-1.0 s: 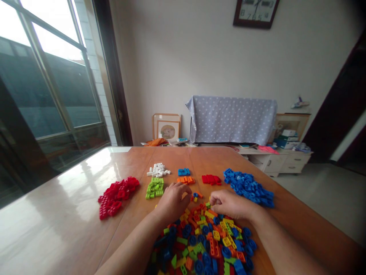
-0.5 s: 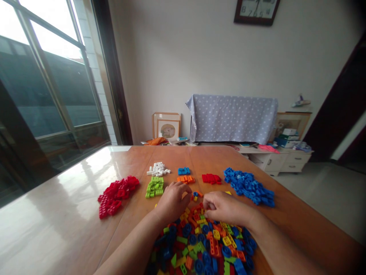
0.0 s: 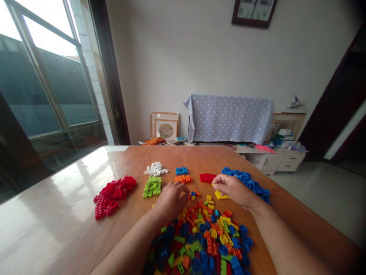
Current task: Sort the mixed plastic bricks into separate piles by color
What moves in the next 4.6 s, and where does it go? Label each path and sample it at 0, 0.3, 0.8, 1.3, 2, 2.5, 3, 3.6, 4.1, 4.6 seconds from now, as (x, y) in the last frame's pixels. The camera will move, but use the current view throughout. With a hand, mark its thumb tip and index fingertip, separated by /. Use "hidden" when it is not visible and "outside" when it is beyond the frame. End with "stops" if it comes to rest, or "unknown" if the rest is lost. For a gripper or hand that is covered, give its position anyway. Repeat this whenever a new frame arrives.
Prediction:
small yellow brick: (214, 186) (224, 187) hidden hidden hidden hidden hidden hidden hidden hidden
small yellow brick: hidden hidden hidden hidden hidden hidden hidden (201, 205) (224, 188) (223, 192)
left hand: (188, 194)/(189, 196) (187, 194)/(189, 196) (188, 194)/(189, 196) (187, 194)/(189, 196) (196, 209)/(197, 201) (192, 208)/(194, 204) (189, 204)/(192, 201) (196, 203)/(198, 202) (196, 200)/(197, 198) (194, 200)/(195, 198)
right hand: (215, 187)/(214, 188) (222, 182)/(222, 184) (218, 191)/(219, 191) (219, 191)/(219, 193) (211, 219)/(208, 212) (203, 208)/(201, 207) (204, 206)/(203, 207) (200, 202)/(202, 205) (225, 191)/(226, 193) (222, 192)/(223, 194)

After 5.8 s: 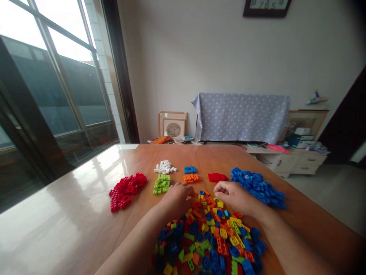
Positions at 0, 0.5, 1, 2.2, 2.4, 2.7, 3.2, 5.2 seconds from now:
small yellow brick: hidden (214, 192) (234, 187) hidden hidden hidden hidden hidden
pile of mixed plastic bricks: (210, 238) (210, 238) (210, 238) (210, 238) (210, 238) (210, 238) (210, 238) (196, 235)
left hand: (190, 202)/(194, 200) (201, 199)/(202, 198) (200, 197)/(202, 198) (187, 188)/(191, 187) (177, 188)/(182, 185) (186, 200)/(189, 194) (187, 186)/(190, 183) unknown
right hand: (216, 194)/(216, 197) (219, 193)/(214, 191) (237, 190)/(238, 193) (236, 191)/(235, 192) (230, 189)/(232, 193) (215, 228)/(206, 209) (214, 204)/(207, 184) (202, 250)/(201, 210)

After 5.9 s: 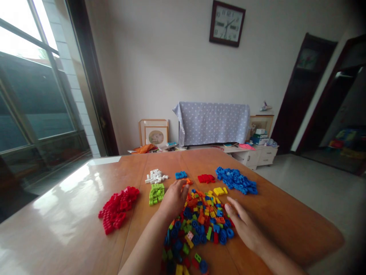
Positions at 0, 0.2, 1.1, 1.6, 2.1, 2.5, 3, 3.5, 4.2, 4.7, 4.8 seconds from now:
small orange brick: hidden hidden hidden hidden hidden hidden (187, 194) (187, 190) (189, 189) (190, 181) (190, 181)
left hand: (189, 186)/(189, 184) (182, 183)/(183, 183) unknown
right hand: (228, 206)/(227, 198) (221, 209)/(219, 200) (203, 193)/(207, 194) (197, 184)/(203, 187) (192, 179)/(193, 182) (193, 179)/(192, 180) (191, 194)/(187, 194) (190, 189)/(192, 193) (192, 189)/(191, 188) (195, 181)/(193, 182) (194, 181)/(192, 182)

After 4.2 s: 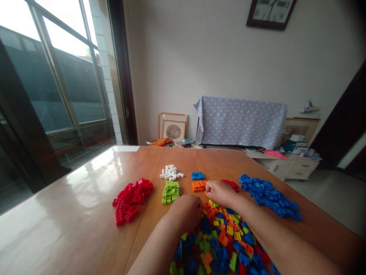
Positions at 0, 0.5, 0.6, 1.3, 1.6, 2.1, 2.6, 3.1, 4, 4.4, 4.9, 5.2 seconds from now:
small orange brick: (206, 193) (209, 184) (208, 184) (208, 184) (208, 184) (208, 184) (208, 184) (208, 184) (208, 184) hidden hidden hidden
left hand: (200, 210)/(200, 212) (201, 209)/(199, 212) (201, 209)/(199, 212) (200, 209)/(199, 211) (200, 211)/(199, 212) (199, 211)/(199, 211) (201, 209)/(199, 211) (200, 210)/(199, 211) (200, 209)/(199, 210) (198, 211)/(201, 209) (197, 204)/(202, 204) (195, 210)/(200, 208)
right hand: (210, 194)/(209, 193) (214, 185)/(211, 186) (213, 186)/(210, 186) (217, 190)/(216, 192) (222, 197)/(222, 199) (220, 198)/(225, 200) (214, 186)/(217, 190) (211, 183)/(211, 186) (213, 184)/(212, 186) (220, 201)/(216, 200) (229, 210)/(224, 210) (232, 216)/(224, 211)

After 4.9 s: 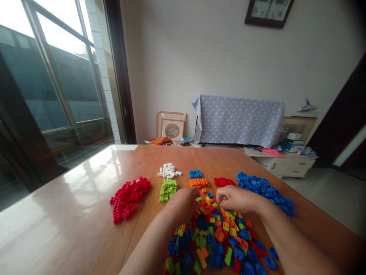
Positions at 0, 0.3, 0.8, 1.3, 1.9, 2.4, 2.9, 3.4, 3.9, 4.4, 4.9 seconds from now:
small orange brick: hidden hidden hidden hidden hidden hidden (206, 191) (205, 188) (208, 182) (209, 182) hidden
left hand: (193, 201)/(199, 201) (191, 207)/(197, 205) (194, 207)/(196, 206) (195, 207)/(196, 207) (199, 206)/(201, 204) (199, 205)/(202, 205) (207, 198)/(209, 197) (204, 192)/(203, 189) (197, 183)/(196, 183) (194, 182)/(194, 183) (190, 180)/(190, 180)
right hand: (225, 207)/(220, 207) (228, 213)/(220, 208) (226, 216)/(220, 209) (224, 213)/(220, 212) (223, 213)/(223, 213) (220, 212)/(220, 211) unknown

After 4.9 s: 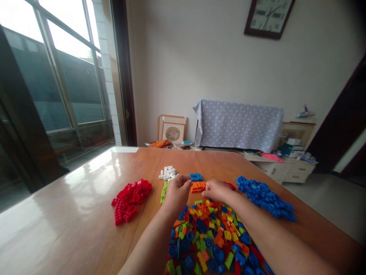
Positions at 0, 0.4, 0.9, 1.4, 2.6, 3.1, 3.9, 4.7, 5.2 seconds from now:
small orange square brick: (204, 194) (203, 186) (193, 183) (196, 183) (194, 183) (193, 185) (195, 183) hidden hidden
left hand: (192, 182)/(191, 183) (190, 181)/(190, 181) (188, 181)/(189, 181) (187, 181)/(188, 180) (176, 173)/(175, 172) (178, 174)/(178, 174) (179, 175)/(178, 176) (189, 182)/(188, 184) (196, 190)/(194, 190)
right hand: (205, 195)/(209, 196) (206, 188)/(206, 189) (197, 184)/(196, 183) (198, 185)/(197, 184) (196, 183)/(198, 185) (197, 187)/(195, 186) (200, 185)/(197, 185) (207, 204)/(206, 202) (199, 193)/(200, 191)

